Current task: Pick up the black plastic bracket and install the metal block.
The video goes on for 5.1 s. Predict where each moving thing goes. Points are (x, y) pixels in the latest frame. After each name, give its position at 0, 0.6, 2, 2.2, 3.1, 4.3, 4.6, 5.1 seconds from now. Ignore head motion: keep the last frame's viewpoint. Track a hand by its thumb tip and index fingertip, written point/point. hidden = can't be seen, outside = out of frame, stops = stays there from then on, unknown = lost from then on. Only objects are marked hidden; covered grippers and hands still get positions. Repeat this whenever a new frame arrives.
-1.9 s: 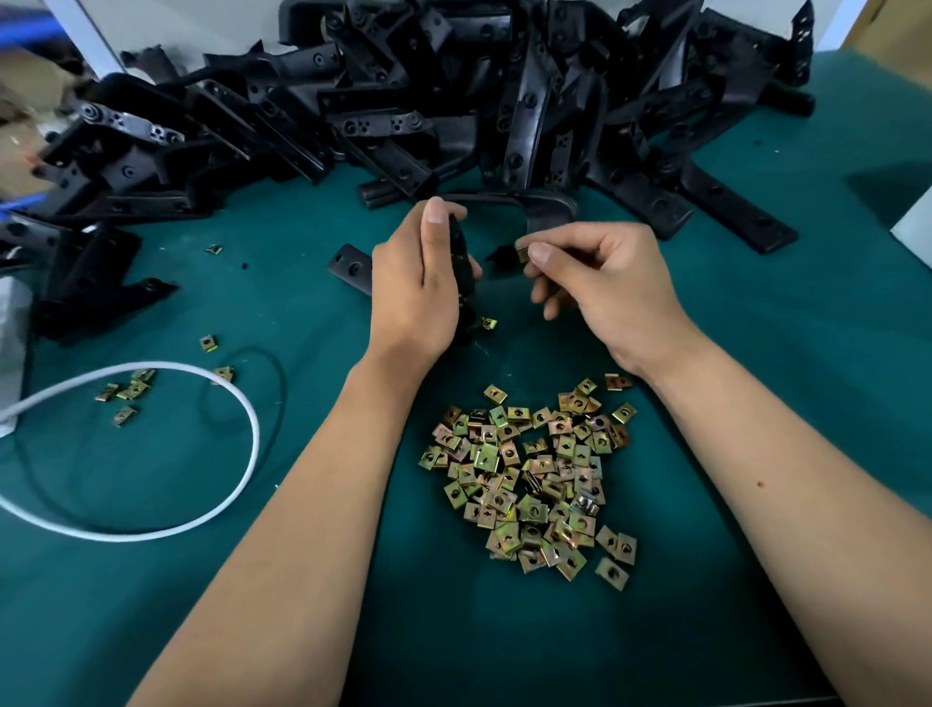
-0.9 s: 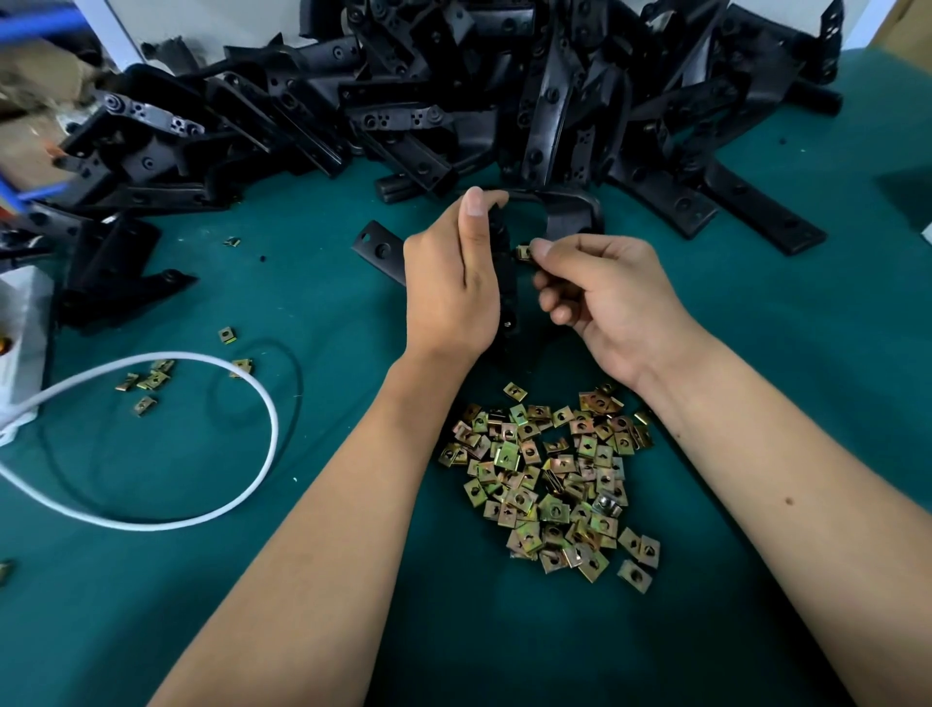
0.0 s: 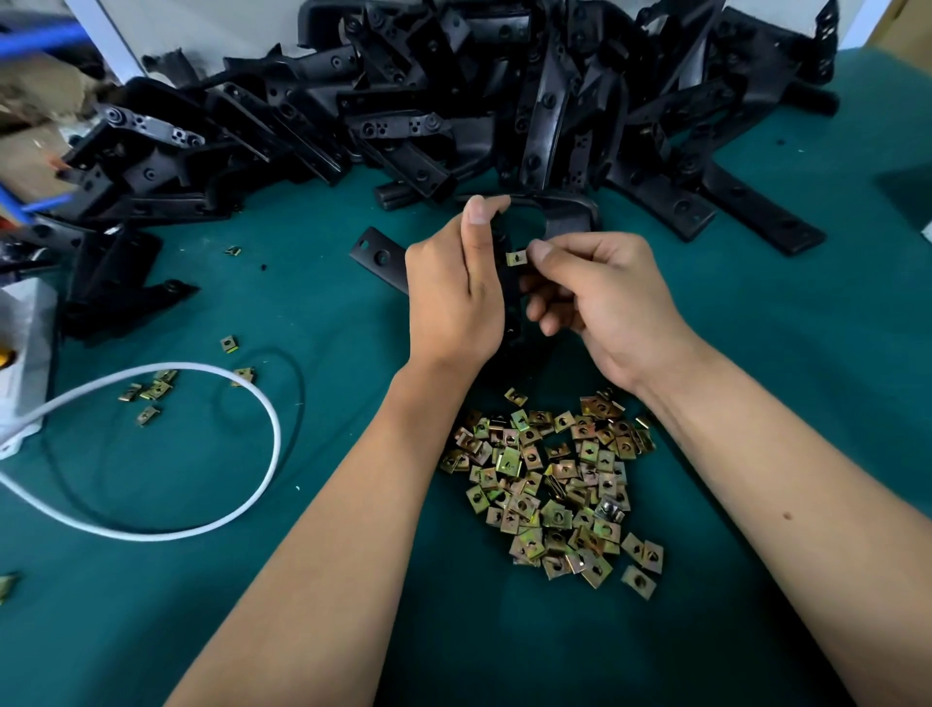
black plastic bracket: (508, 284) (521, 295) (514, 295) (520, 301) (450, 277) (472, 280) stops
brass metal clip block: (515, 258) (521, 263) (512, 271) (498, 267) (437, 247) (458, 251) (461, 247) (453, 247)
brass metal clip block: (508, 325) (508, 325) (508, 325) (508, 325) (508, 325) (487, 289) (490, 286) (483, 283)
left hand: (463, 202)/(500, 196) (489, 200)/(514, 193) (476, 206)/(510, 210) (489, 207)/(517, 211) (375, 199)/(426, 194) (399, 203)/(447, 200) (405, 203)/(445, 197) (391, 207)/(437, 199)
right hand: (533, 249)/(518, 271) (519, 259)/(521, 283) (522, 276)/(527, 256) (520, 280)/(530, 252) (510, 284)/(507, 290) (496, 288)/(499, 286) (498, 285)/(503, 282) (494, 280)/(495, 282)

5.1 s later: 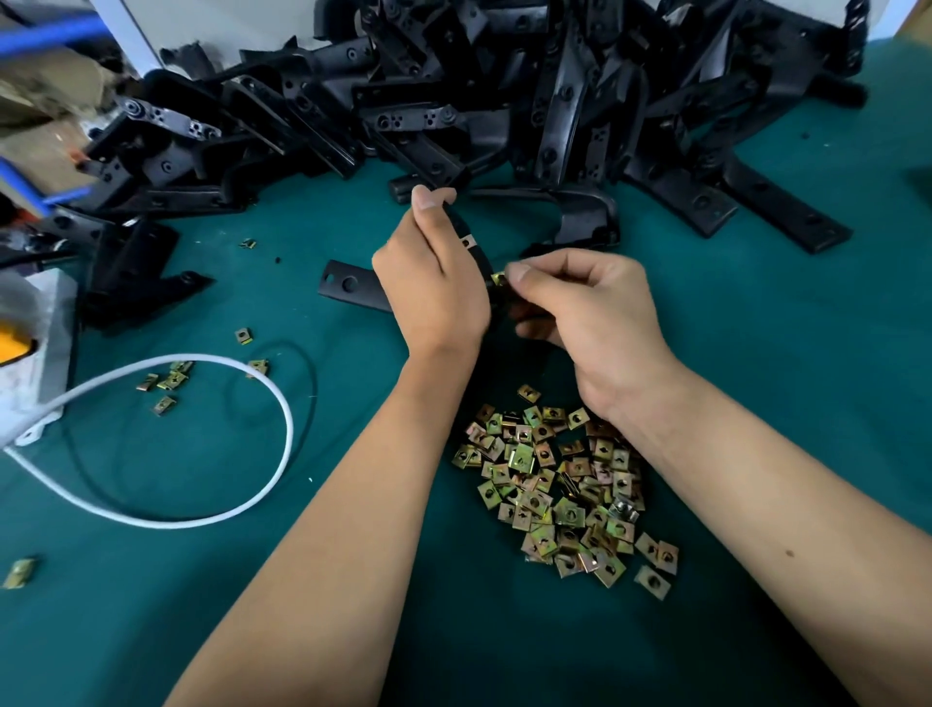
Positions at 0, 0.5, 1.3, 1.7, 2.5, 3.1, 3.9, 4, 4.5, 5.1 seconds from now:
black plastic bracket: (484, 268) (488, 268) (472, 267) (475, 271) (503, 263) (521, 268) stops
brass metal clip block: (467, 241) (474, 242) (456, 242) (476, 237) (513, 227) (534, 232) (526, 225) (521, 224) (532, 225) (530, 227)
brass metal clip block: (498, 277) (500, 284) (482, 280) (481, 284) (521, 275) (535, 270) (553, 263) (552, 263) (544, 270) (545, 268)
left hand: (406, 199)/(453, 192) (416, 198)/(459, 185) (397, 208)/(441, 197) (394, 210)/(431, 197) (423, 232)/(439, 195) (584, 316)/(550, 179) (587, 311)/(498, 176) (585, 308)/(497, 180) (595, 310)/(508, 173) (566, 314)/(497, 177)
right hand: (509, 275)/(510, 276) (502, 271)/(509, 295) (504, 272)/(525, 326) (495, 281)/(503, 321) (529, 272)/(528, 280) (529, 272)/(535, 287) (552, 246)/(554, 282) (553, 247)/(555, 281) (543, 250)/(543, 279) (553, 264)/(549, 272)

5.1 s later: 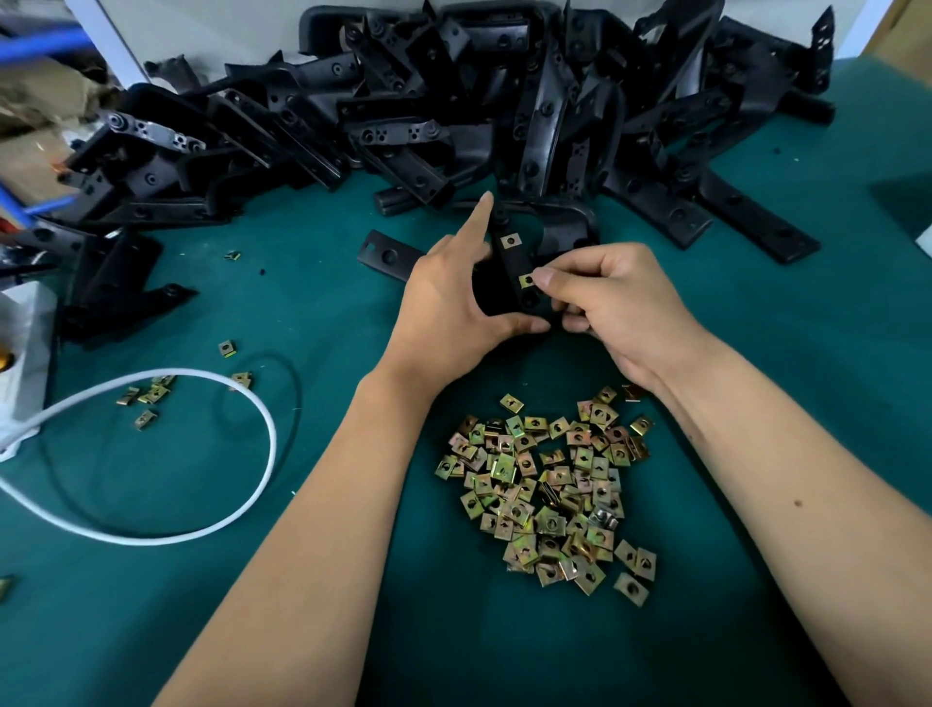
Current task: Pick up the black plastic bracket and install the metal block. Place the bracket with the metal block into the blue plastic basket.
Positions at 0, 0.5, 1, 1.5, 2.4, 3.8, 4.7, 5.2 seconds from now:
black plastic bracket: (505, 280) (514, 265) outside outside hidden hidden hidden hidden
black plastic bracket: (564, 223) (564, 223) (564, 223) (564, 223) (564, 223) (390, 214) (417, 227) (494, 288)
brass metal clip block: (511, 241) (520, 229) outside hidden hidden hidden hidden hidden
brass metal clip block: hidden hidden hidden hidden hidden hidden (509, 238) (523, 265)
left hand: (547, 325)/(478, 191) (522, 294)/(476, 176) outside outside outside (410, 242)/(388, 235) (418, 201)/(404, 219) (480, 219)/(495, 231)
right hand: (534, 277)/(530, 284) (523, 276)/(532, 289) outside outside outside (448, 331)/(464, 311) (513, 252)/(506, 234) (531, 272)/(528, 258)

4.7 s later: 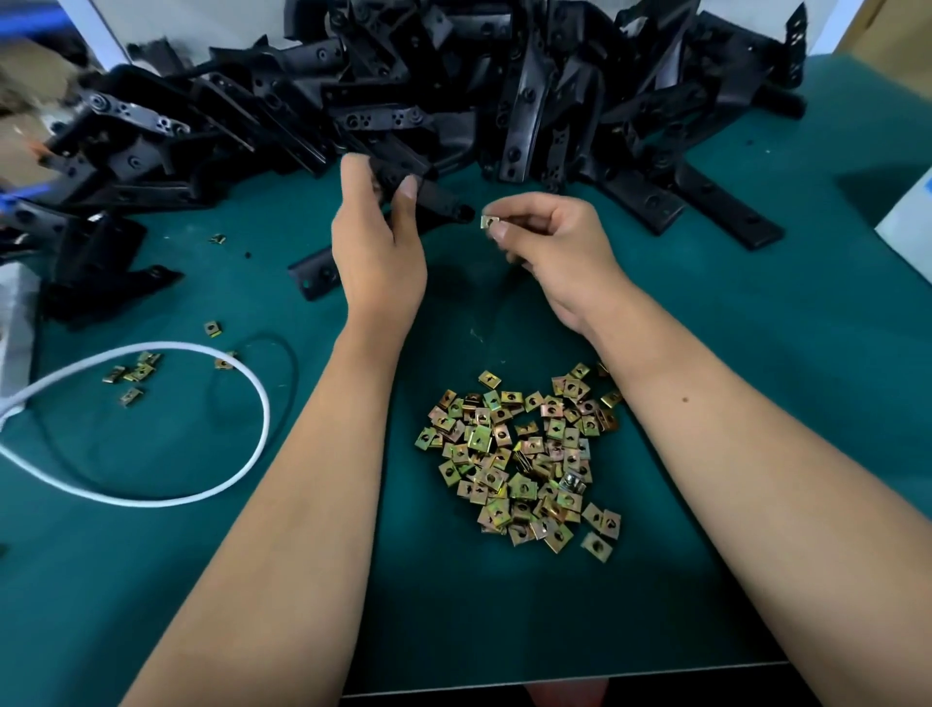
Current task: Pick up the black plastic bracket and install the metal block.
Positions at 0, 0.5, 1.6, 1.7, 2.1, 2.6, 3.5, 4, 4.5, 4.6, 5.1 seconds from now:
black plastic bracket: (400, 211) (477, 271) (479, 274) (478, 274) (484, 277) (494, 277) (443, 274) (442, 279) (449, 275) (457, 274) (469, 275)
brass metal clip block: (489, 222) (501, 247) (503, 241) (502, 240) (504, 244) (510, 241) (436, 234) (432, 231) (439, 231) (448, 231) (459, 228)
brass metal clip block: (489, 379) (489, 379) (489, 379) (489, 379) (489, 379) (489, 379) (489, 379) (493, 389) (501, 273) (512, 262) (489, 261)
left hand: (399, 183)/(386, 201) (460, 201)/(475, 214) (463, 200)/(474, 217) (465, 200)/(474, 217) (477, 200)/(480, 214) (490, 193)/(487, 202) (405, 193)/(407, 242) (402, 191)/(416, 242) (409, 190)/(421, 246) (417, 189)/(430, 237) (430, 183)/(440, 233)
right hand: (494, 235)/(486, 217) (510, 254)/(506, 240) (507, 255)/(506, 231) (506, 254)/(505, 230) (511, 242)/(509, 232) (517, 240)/(534, 220) (477, 374)/(468, 353) (489, 405)/(481, 381) (501, 264)/(509, 268) (511, 252)/(511, 255) (489, 243)/(488, 271)

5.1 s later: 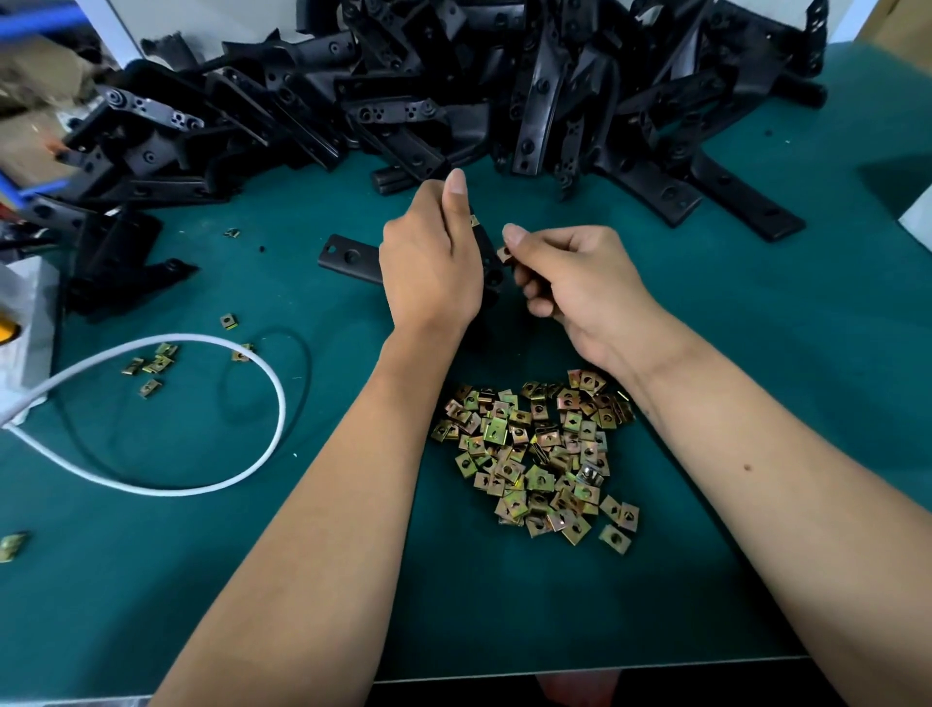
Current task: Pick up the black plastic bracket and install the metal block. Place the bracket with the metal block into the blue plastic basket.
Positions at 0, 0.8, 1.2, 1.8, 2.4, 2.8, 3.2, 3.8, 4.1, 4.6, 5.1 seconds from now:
black plastic bracket: (486, 267) (485, 265) (484, 273) (496, 245) (480, 238) (504, 244) (502, 244) (507, 246) (508, 243) (506, 242) (661, 207)
brass metal clip block: (475, 220) hidden hidden hidden (483, 198) (510, 207) (508, 206) (516, 207) (509, 206) (504, 207) (677, 169)
brass metal clip block: (504, 254) (487, 248) (481, 256) (519, 250) (530, 246) (537, 244) (536, 243) (528, 249) (529, 243) (525, 245) hidden
left hand: (446, 175)/(455, 225) (430, 163)/(433, 207) (425, 176)/(424, 215) (505, 211)/(478, 180) (533, 265)/(461, 172) (552, 281)/(484, 171) (553, 279)/(480, 171) (563, 280)/(482, 162) (560, 270)/(472, 169) (554, 268)/(463, 171) (652, 242)/(639, 112)
right hand: (505, 236)/(504, 264) (506, 218)/(537, 289) (495, 241)/(532, 293) (523, 235)/(520, 258) (559, 216)/(555, 233) (538, 230)/(536, 255) (541, 228)/(537, 250) (530, 228)/(526, 256) (553, 210)/(535, 253) (549, 222)/(559, 273) (659, 223)/(688, 248)

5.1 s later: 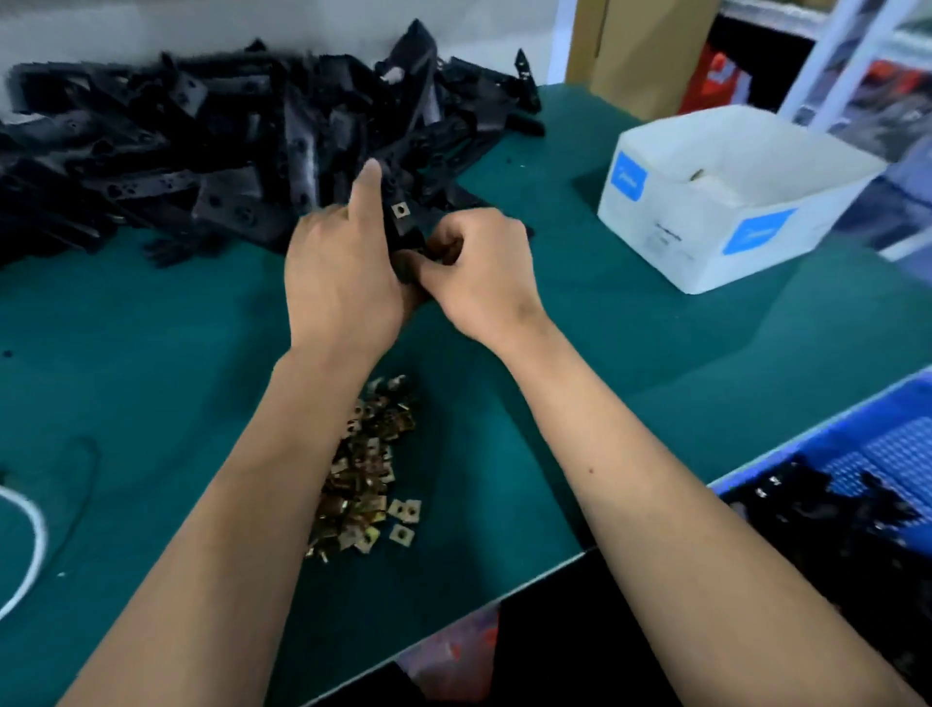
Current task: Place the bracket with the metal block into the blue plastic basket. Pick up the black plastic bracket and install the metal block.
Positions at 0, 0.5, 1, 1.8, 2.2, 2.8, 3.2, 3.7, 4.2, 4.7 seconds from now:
black plastic bracket: (399, 242) outside outside hidden hidden hidden hidden hidden hidden hidden
black plastic bracket: (413, 212) (413, 212) (413, 212) (413, 212) (413, 212) (391, 239) (255, 256) (236, 302) (170, 302) (182, 297)
brass metal clip block: hidden hidden hidden hidden hidden hidden hidden hidden (245, 450) (251, 366)
left hand: (404, 271)/(355, 169) outside (891, 639)/(907, 567) (769, 263)/(783, 245) (322, 267)/(313, 253) (236, 279)/(237, 274) (218, 247)/(243, 271) (265, 287)/(266, 273) (202, 270)/(180, 270) (218, 274)/(213, 266)
right hand: (400, 256)/(432, 271) outside (929, 633)/(883, 618) (748, 321)/(749, 326) (377, 295)/(366, 256) (317, 245)/(321, 223) (264, 242)/(285, 249) (289, 288)/(312, 248) (246, 455)/(241, 448) (254, 374)/(254, 367)

